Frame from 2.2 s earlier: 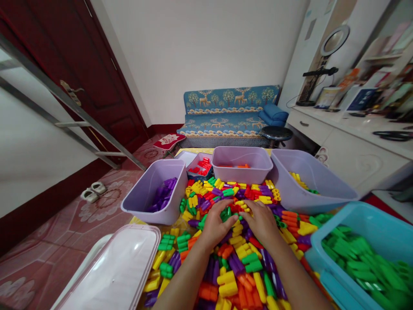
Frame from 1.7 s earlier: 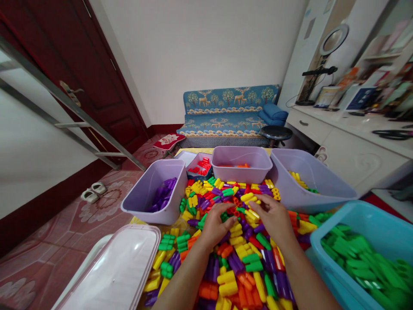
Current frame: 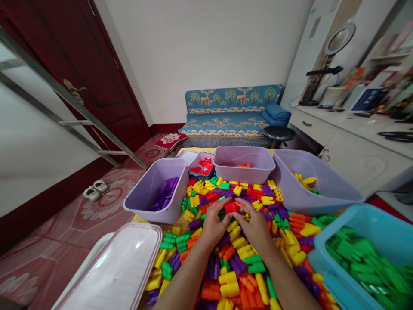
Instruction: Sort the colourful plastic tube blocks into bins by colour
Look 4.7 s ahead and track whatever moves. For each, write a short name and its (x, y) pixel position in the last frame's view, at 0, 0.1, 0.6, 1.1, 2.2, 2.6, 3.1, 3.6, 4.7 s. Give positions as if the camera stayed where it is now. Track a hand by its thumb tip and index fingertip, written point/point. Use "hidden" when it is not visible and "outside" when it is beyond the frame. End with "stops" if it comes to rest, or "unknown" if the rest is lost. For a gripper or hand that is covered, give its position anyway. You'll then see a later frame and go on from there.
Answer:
red tube block: (231, 208) (228, 207) (216, 199) (201, 205) (227, 214) (220, 198) (203, 169) hidden hidden
left hand: (232, 213)/(232, 199) (229, 210)/(229, 198) (219, 200)/(216, 191) (209, 194)/(204, 198) (216, 195)/(230, 198) (202, 191)/(215, 188) (202, 179)/(202, 176) (226, 211)/(224, 194) (228, 210)/(240, 197)
right hand: (235, 211)/(235, 199) (238, 209)/(237, 200) (237, 212)/(234, 206) (237, 212)/(233, 209) (237, 210)/(235, 208) (243, 208)/(239, 207) (241, 209)/(238, 211) (239, 211)/(236, 211) (239, 212)/(243, 195)

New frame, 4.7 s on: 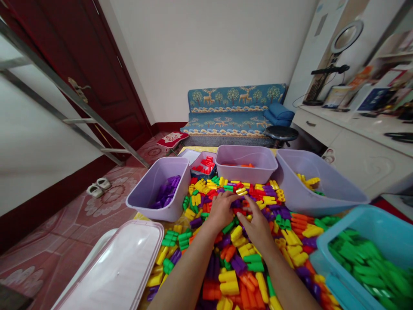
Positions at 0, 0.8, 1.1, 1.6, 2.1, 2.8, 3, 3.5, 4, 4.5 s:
purple tube block: (237, 204) (177, 180) hidden hidden hidden hidden hidden hidden hidden hidden
yellow tube block: hidden hidden hidden hidden hidden hidden (239, 220) (241, 221) (241, 207) (261, 194)
left hand: (230, 209)/(242, 197) (175, 184)/(180, 174) (205, 184)/(207, 179) (231, 215)/(238, 200) (227, 206)/(229, 199) (231, 216)/(237, 200) (233, 214)/(237, 202) (230, 208)/(234, 202) (237, 214)/(240, 201) (233, 210)/(237, 205)
right hand: (240, 212)/(245, 195) (241, 211)/(243, 200) (242, 211)/(243, 201) (240, 215)/(238, 200) (254, 209)/(253, 207) (241, 218)/(237, 203) (243, 211)/(240, 201) (242, 224)/(239, 217) (242, 213)/(245, 203) (264, 198)/(268, 193)

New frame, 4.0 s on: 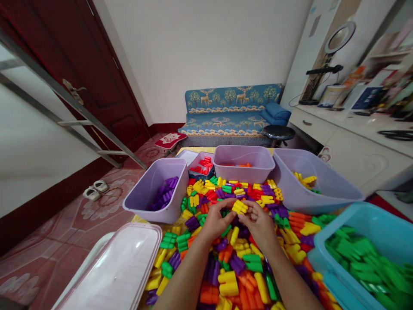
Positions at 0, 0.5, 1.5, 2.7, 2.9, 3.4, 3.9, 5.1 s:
yellow tube block: (239, 208) (259, 194) (315, 188) hidden hidden hidden hidden hidden
red tube block: hidden hidden hidden (229, 201) (218, 192) (204, 168) hidden hidden
orange tube block: hidden hidden hidden hidden (223, 214) (223, 214) (223, 214) (233, 207)
left hand: (235, 214)/(238, 201) (231, 210)/(235, 205) (231, 210)/(233, 203) (231, 205)/(229, 200) (220, 196)/(215, 193) (205, 172)/(201, 168) (232, 225)/(223, 201) (236, 215)/(235, 203)
right hand: (240, 213)/(243, 204) (262, 198)/(266, 193) (247, 204)/(243, 193) (238, 203)/(235, 199) (239, 202)/(236, 201) (239, 203)/(236, 203) (242, 205)/(241, 202) (237, 211)/(239, 212)

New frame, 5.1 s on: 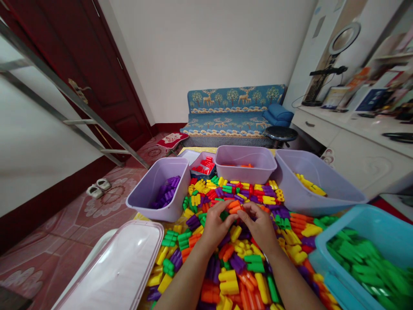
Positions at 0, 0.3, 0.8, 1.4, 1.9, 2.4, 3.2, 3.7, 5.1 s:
orange tube block: (234, 207) (234, 207) (234, 206) (246, 196) (233, 206) (231, 205) hidden hidden hidden
left hand: (237, 214)/(236, 202) (238, 215)/(236, 200) (236, 213)/(236, 200) (233, 211)/(234, 200) (232, 209)/(233, 203) (231, 207)/(230, 200) (232, 208)/(233, 205) (228, 206)/(230, 203) (234, 211)/(232, 200)
right hand: (238, 210)/(240, 212) (239, 211)/(239, 211) (239, 212)/(238, 207) (250, 200)/(250, 194) (240, 209)/(239, 198) (238, 211)/(238, 195) (257, 194)/(260, 186) (252, 206)/(251, 197) (237, 210)/(238, 199)

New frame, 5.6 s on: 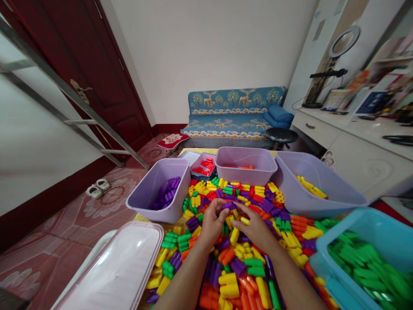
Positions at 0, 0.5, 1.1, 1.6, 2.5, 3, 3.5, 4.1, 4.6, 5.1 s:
purple tube block: (228, 207) (218, 196) (172, 183) hidden hidden hidden hidden hidden hidden hidden
yellow tube block: (245, 220) (244, 221) (244, 220) (245, 220) (246, 216) (245, 216) (262, 203) hidden hidden hidden
yellow tube block: hidden (233, 214) (233, 214) (233, 214) (228, 207) (233, 207) (229, 205) (234, 207) hidden hidden
left hand: (230, 209)/(227, 206) (219, 199)/(215, 195) (172, 186)/(179, 174) (229, 225)/(233, 203) (230, 208)/(231, 201) (232, 209)/(231, 207) (228, 205)/(229, 206) (232, 208)/(234, 206) (237, 219)/(236, 205) (240, 223)/(236, 201)
right hand: (234, 221)/(232, 202) (235, 218)/(232, 211) (236, 218)/(232, 211) (237, 222)/(232, 203) (240, 218)/(237, 206) (238, 216)/(236, 209) (264, 196)/(259, 196) (234, 214)/(232, 205) (263, 218)/(272, 203) (241, 215)/(245, 199)

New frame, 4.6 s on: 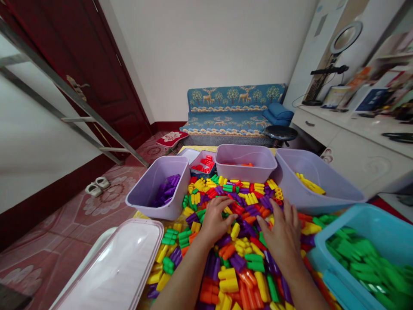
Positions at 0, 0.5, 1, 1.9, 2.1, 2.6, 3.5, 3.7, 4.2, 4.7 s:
green tube block: hidden (241, 204) (241, 204) (246, 208) (241, 215) (248, 216) hidden hidden hidden hidden
purple tube block: hidden hidden hidden hidden hidden hidden (242, 210) (239, 209) (234, 207) (196, 183)
left hand: (237, 216)/(236, 202) (240, 220)/(236, 198) (238, 222)/(241, 198) (242, 221)/(244, 203) (244, 224)/(247, 204) (245, 224)/(250, 205) (237, 215)/(241, 201) (237, 215)/(237, 200) (236, 211)/(232, 203) (196, 187)/(190, 183)
right hand: (262, 214)/(271, 200) (241, 211)/(244, 196) (243, 209)/(245, 198) (247, 215)/(243, 202) (246, 218)/(241, 217) (245, 217)/(244, 214) (250, 212)/(252, 197) (240, 216)/(238, 205) (245, 212)/(240, 204) (245, 215)/(241, 211)

